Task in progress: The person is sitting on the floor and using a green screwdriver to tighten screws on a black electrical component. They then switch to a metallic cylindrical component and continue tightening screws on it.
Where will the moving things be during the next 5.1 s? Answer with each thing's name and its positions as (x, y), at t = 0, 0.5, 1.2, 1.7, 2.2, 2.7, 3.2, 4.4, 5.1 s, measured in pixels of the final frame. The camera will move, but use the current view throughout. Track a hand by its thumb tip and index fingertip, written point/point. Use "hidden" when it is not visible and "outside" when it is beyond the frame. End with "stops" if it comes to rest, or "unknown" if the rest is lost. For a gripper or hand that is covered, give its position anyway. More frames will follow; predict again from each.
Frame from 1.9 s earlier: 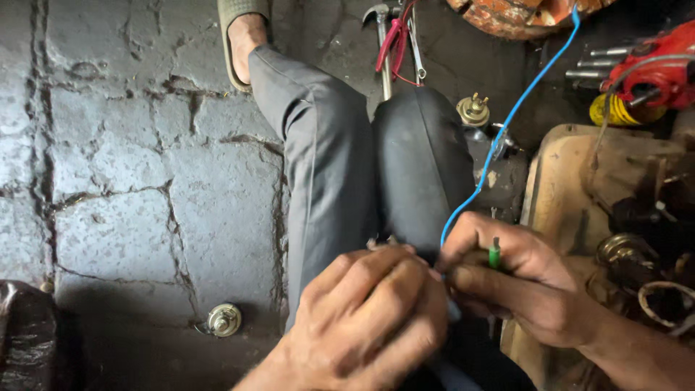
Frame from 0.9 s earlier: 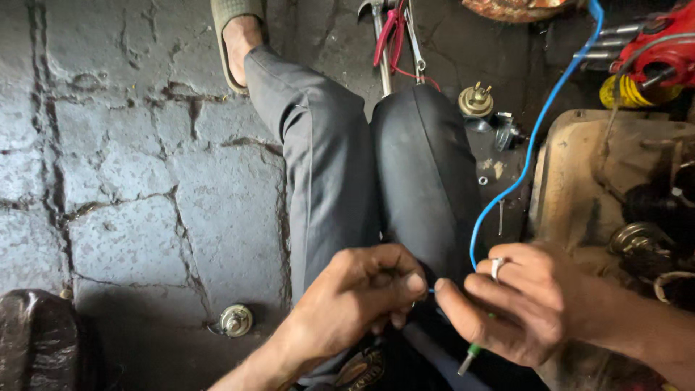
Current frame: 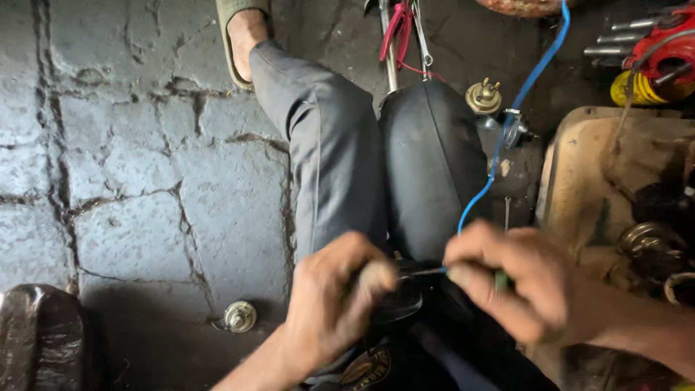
green screwdriver: (502, 280) (471, 335) (470, 344) (472, 246) (482, 244) (475, 328) (477, 240) (483, 321) (476, 282)
blue wire: (500, 147) (515, 154) (519, 152) (522, 156) (514, 152) (498, 157) (507, 156) (503, 163) (492, 159)
left hand: (403, 278)/(382, 265) (401, 276)/(391, 267) (414, 293)/(404, 286) (409, 306)/(416, 291) (415, 307)/(406, 283) (416, 283)/(404, 275) (423, 288)/(414, 267) (411, 272)/(402, 282) (413, 278)/(396, 283)
right hand: (463, 278)/(459, 269) (441, 279)/(435, 270) (449, 301)/(449, 291) (448, 276)/(454, 284) (446, 267)/(448, 276) (438, 289)/(438, 282) (445, 261)/(454, 274) (446, 276)/(442, 273) (437, 277)/(436, 270)

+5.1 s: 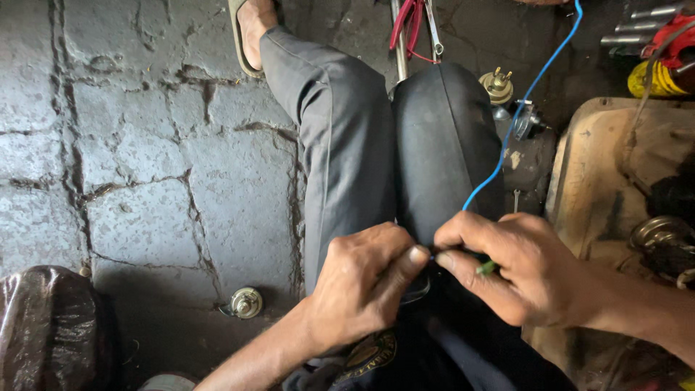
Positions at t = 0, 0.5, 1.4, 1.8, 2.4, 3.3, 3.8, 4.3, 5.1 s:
green screwdriver: (486, 267) (540, 236) (559, 271) (560, 266) (544, 260) (544, 257) (536, 260) (528, 262) (535, 261)
round metal and black horn: (415, 288) (410, 275) (417, 219) (414, 194) (424, 219) (430, 223) (434, 226) (432, 229) (433, 234)
blue wire: (506, 141) (527, 137) (582, 132) (569, 136) (577, 147) (580, 148) (586, 150) (589, 155) (579, 157)
left hand: (423, 261)/(405, 267) (419, 320)/(424, 242) (384, 209)/(427, 167) (397, 216)/(401, 152) (431, 259)/(419, 184) (434, 261)/(428, 187) (438, 265)/(436, 193) (436, 266)/(437, 191) (435, 273)/(437, 201)
right hand: (447, 261)/(445, 254) (481, 231)/(469, 223) (501, 224)/(513, 212) (507, 221)/(522, 211) (492, 219)/(505, 208) (495, 218)/(507, 209) (487, 219)/(502, 208) (482, 226)/(493, 215) (485, 225)/(496, 215)

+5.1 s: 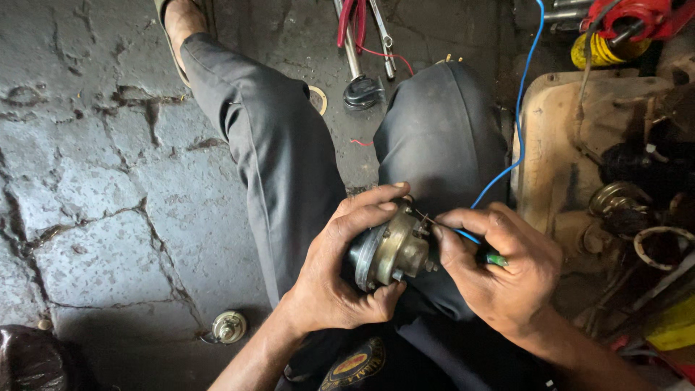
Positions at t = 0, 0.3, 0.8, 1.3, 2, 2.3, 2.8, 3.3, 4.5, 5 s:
green screwdriver: (493, 258) (487, 261) (491, 259) (492, 268) (515, 258) (522, 245) (503, 246) (489, 258) (503, 295) (511, 254)
round metal and black horn: (388, 250) (386, 251) (386, 254) (383, 255) (389, 260) (391, 259) (391, 259) (392, 261) (388, 260) (403, 279)
blue wire: (521, 150) (517, 150) (515, 151) (512, 148) (517, 141) (517, 147) (505, 147) (508, 147) (508, 140) (510, 149)
left hand: (398, 284)/(387, 215) (400, 286)/(388, 217) (399, 287)/(389, 216) (397, 290)/(383, 220) (400, 292)/(390, 225) (401, 292)/(394, 220) (404, 294)/(397, 228) (404, 296)/(398, 227) (397, 302)/(390, 228) (415, 315)/(410, 244)
right hand: (442, 227)/(451, 216) (441, 226)/(450, 216) (440, 227)/(449, 216) (449, 239)/(446, 223) (466, 241)/(462, 229) (460, 247)/(452, 230) (456, 252)/(442, 218) (450, 240)/(450, 220) (459, 256)/(452, 233) (471, 245)/(467, 246)

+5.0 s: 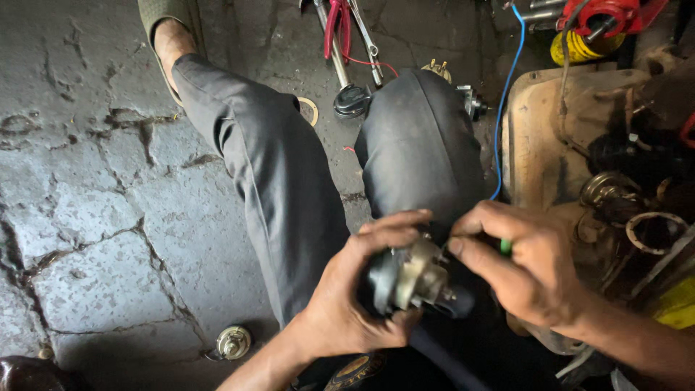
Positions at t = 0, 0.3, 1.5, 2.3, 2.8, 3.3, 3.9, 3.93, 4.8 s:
green screwdriver: (506, 247) (499, 224) (525, 233) (428, 154) hidden hidden (482, 181) (479, 180) (436, 177)
round metal and black horn: (404, 278) (428, 283) (433, 304) (274, 155) (265, 140) (279, 150) (312, 171) (312, 172) (322, 201)
blue wire: (496, 147) (500, 146) (499, 153) (379, 94) (371, 49) (356, 63) (369, 79) (369, 79) (377, 87)
red wire: (387, 66) (387, 66) (387, 66) (387, 66) (383, 65) (373, 61) (390, 81) (394, 81) (402, 59)
left hand: (418, 313)/(408, 243) (438, 325)/(465, 334) (422, 331)/(447, 287) (205, 130)/(218, 60) (250, 145)/(236, 110) (261, 148)/(253, 112) (306, 159)/(271, 132) (307, 161)/(271, 128) (301, 172)/(291, 168)
right hand: (467, 241)/(463, 243) (481, 252)/(469, 255) (490, 246)/(474, 259) (414, 140)/(411, 135) (364, 146)/(362, 136) (444, 108)/(439, 103) (421, 138)/(436, 139) (419, 138)/(436, 138) (381, 139)/(401, 139)

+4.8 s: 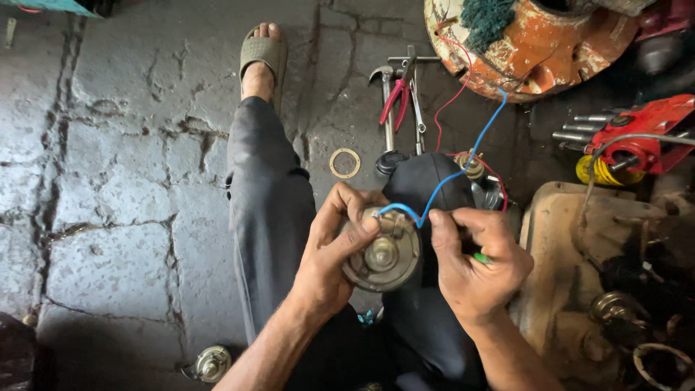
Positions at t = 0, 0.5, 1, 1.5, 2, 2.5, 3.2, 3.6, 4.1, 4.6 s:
green screwdriver: (480, 258) (469, 263) (477, 262) (491, 276) (480, 271) (590, 304) (501, 305) (450, 317) (440, 301) (432, 297)
round metal and black horn: (381, 252) (383, 264) (382, 268) (385, 267) (386, 269) (394, 254) (391, 253) (373, 253) (400, 241) (399, 242)
blue wire: (454, 175) (450, 177) (442, 170) (448, 177) (453, 182) (440, 161) (418, 154) (416, 155) (450, 168) (450, 171)
red wire: (476, 159) (484, 158) (475, 162) (468, 155) (473, 155) (471, 173) (455, 181) (511, 186) (535, 187) (531, 186)
left hand: (374, 224)/(360, 217) (403, 233)/(398, 222) (400, 237)/(401, 233) (396, 221)/(405, 228) (401, 234)/(404, 231) (394, 212)/(393, 218) (388, 212)/(382, 206) (382, 222)/(370, 215) (406, 214)/(400, 209) (407, 215)/(400, 208)
right hand: (438, 213)/(456, 218) (428, 220)/(449, 225) (428, 227)/(442, 222) (440, 236)/(451, 232) (438, 238)/(452, 236) (627, 295)/(606, 270) (498, 296)/(451, 240) (447, 330)/(461, 300) (445, 325)/(456, 300) (438, 317)/(449, 293)

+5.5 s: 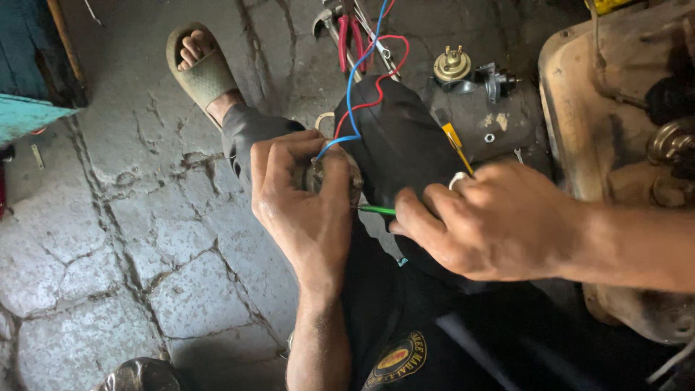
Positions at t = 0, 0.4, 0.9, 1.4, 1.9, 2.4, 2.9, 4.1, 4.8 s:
green screwdriver: (384, 211) (368, 208) (372, 211) (364, 203) (366, 205) (374, 211) (367, 206) hidden (365, 202)
red wire: (400, 63) (398, 70) (400, 73) (394, 74) (391, 76) (395, 80) (391, 82) (396, 80) (400, 76)
right hand: (412, 232)/(412, 198) (390, 218)/(424, 221) (403, 224)/(415, 199) (378, 205)/(413, 208) (402, 223)/(403, 197) (381, 218)/(399, 213) (390, 219)/(396, 202) (398, 216)/(404, 195) (379, 205)/(395, 205)

